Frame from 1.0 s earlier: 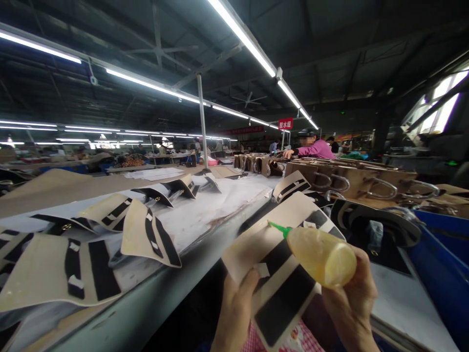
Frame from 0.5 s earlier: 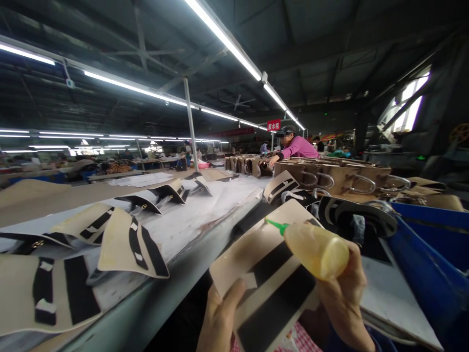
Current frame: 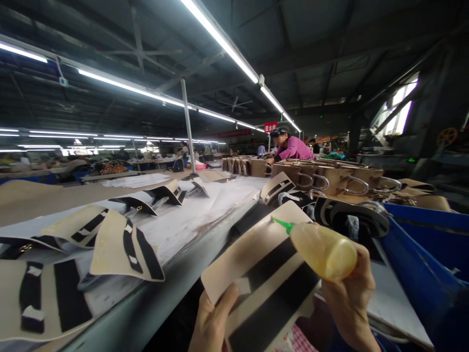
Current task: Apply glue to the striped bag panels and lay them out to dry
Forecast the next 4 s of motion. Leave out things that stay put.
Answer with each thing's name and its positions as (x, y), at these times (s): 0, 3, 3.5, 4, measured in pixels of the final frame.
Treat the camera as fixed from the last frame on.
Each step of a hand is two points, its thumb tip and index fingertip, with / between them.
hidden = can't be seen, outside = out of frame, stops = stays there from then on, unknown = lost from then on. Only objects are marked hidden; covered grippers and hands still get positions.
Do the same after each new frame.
yellow glue bottle with green nozzle: (321, 250) (341, 236) (308, 221) hidden
beige panel with black stripes: (262, 279) hidden (179, 219) (179, 219)
right hand: (310, 262)/(330, 249) (345, 233)/(335, 232) (311, 218)/(306, 218) unknown

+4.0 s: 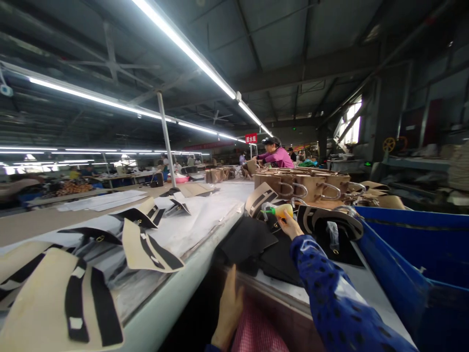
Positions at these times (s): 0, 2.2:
left hand: (238, 285)/(233, 268) (242, 279)/(243, 276)

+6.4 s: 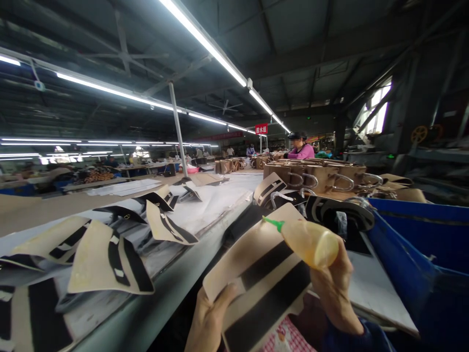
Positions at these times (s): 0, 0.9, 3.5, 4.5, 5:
yellow glue bottle with green nozzle: (309, 242) (318, 235) (292, 206) (296, 193) (297, 188)
right hand: (302, 249)/(314, 236) (307, 238)/(327, 228) (294, 203)/(291, 204) (296, 191)/(296, 195) (298, 188)/(294, 190)

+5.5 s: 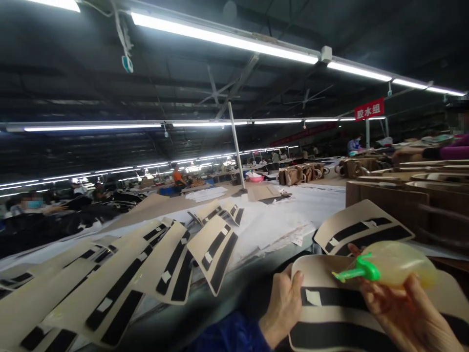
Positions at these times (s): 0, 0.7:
yellow glue bottle with green nozzle: (394, 265) (336, 268)
beige panel with black stripes: (344, 305) (331, 313)
left hand: (298, 272)/(303, 270) (313, 316)/(302, 296)
right hand: (395, 272)/(383, 269) (338, 271)/(335, 270)

